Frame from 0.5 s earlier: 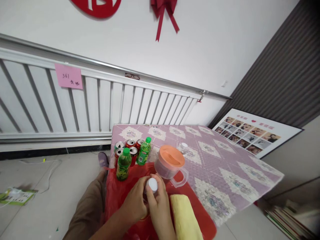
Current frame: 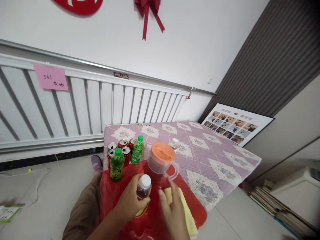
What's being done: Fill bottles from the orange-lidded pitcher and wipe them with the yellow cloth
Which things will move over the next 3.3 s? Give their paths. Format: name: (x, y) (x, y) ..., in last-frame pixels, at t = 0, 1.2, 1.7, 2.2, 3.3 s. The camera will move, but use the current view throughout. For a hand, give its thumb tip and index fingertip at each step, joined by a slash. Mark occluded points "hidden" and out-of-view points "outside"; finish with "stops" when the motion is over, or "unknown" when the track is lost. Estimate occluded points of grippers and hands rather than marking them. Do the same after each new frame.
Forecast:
clear bottle with white cap: (143, 191) (142, 191) (141, 205) (142, 189) (136, 189)
rolled yellow cloth: (184, 210) (176, 197) (145, 186) (144, 216) (148, 209)
left hand: (146, 197)/(144, 176) (146, 198)/(144, 176) (148, 189)/(148, 179) (149, 191)/(146, 178) (137, 198)/(138, 175)
right hand: (163, 190)/(168, 178) (177, 201)/(176, 182) (146, 189)/(139, 179) (149, 220)/(146, 206) (148, 211)/(149, 197)

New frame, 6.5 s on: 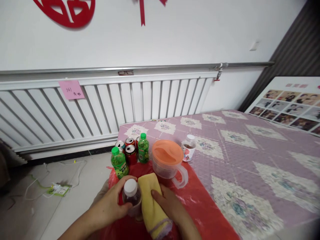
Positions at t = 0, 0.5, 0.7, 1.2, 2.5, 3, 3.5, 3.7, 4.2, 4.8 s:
left hand: (126, 204)/(135, 178) (130, 204)/(133, 182) (127, 208)/(134, 180) (131, 207)/(136, 184) (136, 205)/(138, 181) (129, 209)/(140, 185) (137, 206)/(139, 186) (136, 206)/(138, 186) (132, 205)/(139, 184) (137, 203)/(135, 179)
right hand: (151, 189)/(148, 187) (150, 189)/(145, 185) (152, 188)/(150, 186) (150, 192)/(147, 185) (154, 185)/(148, 182) (154, 184)/(148, 181) (155, 184)/(149, 181) (155, 185)/(151, 182) (157, 192)/(152, 182) (157, 191)/(155, 182)

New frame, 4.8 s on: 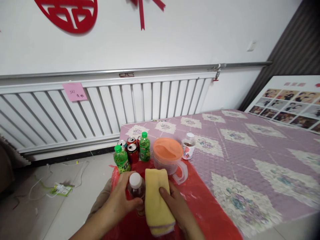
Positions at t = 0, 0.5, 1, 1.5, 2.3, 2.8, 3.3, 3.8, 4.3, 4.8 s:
clear bottle with white cap: (137, 191) (141, 196) (142, 195) (138, 193) (138, 194) (137, 193) (135, 178) (131, 189) stops
rolled yellow cloth: (158, 201) (161, 200) (162, 202) (159, 204) (162, 195) (135, 171) (137, 197) (144, 211) (144, 207) (142, 216)
left hand: (140, 197)/(137, 174) (136, 204)/(146, 175) (135, 203)/(142, 173) (132, 199)/(140, 174) (138, 203)/(142, 179) (139, 200)/(143, 178) (139, 196)/(143, 181) (135, 201)/(141, 180) (135, 199)/(135, 172) (131, 197)/(133, 176)
right hand: (159, 185)/(156, 178) (161, 181)/(156, 177) (161, 189)/(157, 185) (160, 188)/(156, 179) (162, 188)/(163, 175) (143, 176)/(136, 161) (147, 209)/(137, 194) (152, 220)/(147, 202) (154, 212)/(147, 200) (151, 222)/(144, 207)

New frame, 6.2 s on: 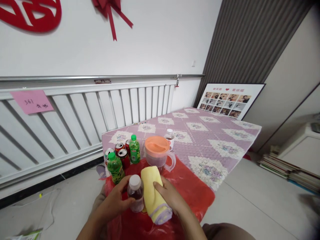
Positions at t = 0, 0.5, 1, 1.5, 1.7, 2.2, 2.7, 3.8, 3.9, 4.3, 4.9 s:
rolled yellow cloth: (155, 195) (156, 198) (153, 206) (153, 207) (154, 209) (156, 205) (148, 206) (147, 204) (149, 205) (151, 211) (151, 210)
left hand: (132, 199)/(136, 177) (132, 200)/(136, 177) (135, 197)/(132, 178) (135, 196)/(133, 177) (135, 196)/(132, 178) (135, 200)/(135, 173) (136, 197)/(133, 175) (138, 197)/(132, 177) stops
right hand: (154, 182)/(150, 178) (156, 184)/(152, 175) (155, 191)/(152, 185) (154, 192)/(152, 189) (155, 194)/(153, 188) (159, 192)/(158, 184) (150, 194)/(153, 183) (150, 190)/(151, 181) (151, 190)/(150, 184) (152, 196)/(152, 191) (153, 197)/(152, 191)

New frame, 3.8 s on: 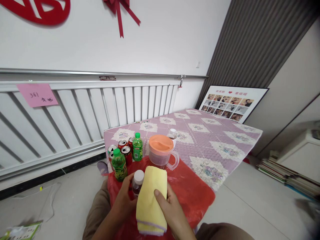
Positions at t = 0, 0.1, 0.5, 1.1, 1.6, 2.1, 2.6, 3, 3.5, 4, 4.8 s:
rolled yellow cloth: (152, 201) (153, 201) (154, 207) (154, 207) (155, 206) (155, 204) (155, 205) (152, 203) (157, 202) (156, 197) (157, 204)
left hand: (141, 194)/(136, 174) (141, 193)/(136, 174) (140, 194)/(133, 173) (136, 196)/(134, 173) (138, 197)/(134, 175) (136, 197)/(134, 171) (138, 198)/(139, 174) (142, 196)/(136, 176) (141, 197)/(136, 177) (140, 196)/(137, 177) (136, 198)/(134, 173)
right hand: (155, 187)/(155, 178) (156, 187)/(154, 181) (156, 194)/(155, 188) (156, 194)/(155, 188) (157, 193)/(156, 186) (157, 191)/(156, 185) (157, 191)/(156, 185) (155, 191)/(154, 182) (157, 188)/(154, 186) (158, 183)/(154, 180) (157, 191)/(156, 187)

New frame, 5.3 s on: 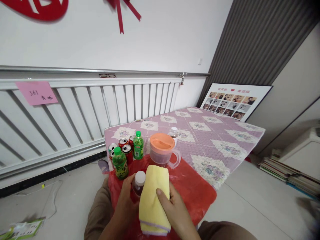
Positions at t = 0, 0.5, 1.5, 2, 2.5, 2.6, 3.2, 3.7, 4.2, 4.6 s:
rolled yellow cloth: (154, 200) (156, 202) (154, 199) (157, 191) (155, 201) (156, 194) (154, 194) (156, 201) (156, 185) (154, 184)
right hand: (157, 186)/(155, 179) (159, 189)/(156, 187) (156, 186)/(155, 180) (158, 178)/(156, 174) (157, 189)/(156, 181) (158, 181)/(156, 176) (154, 186)/(157, 178) (156, 194)/(157, 183) (155, 177)/(155, 168) (153, 177)/(151, 173)

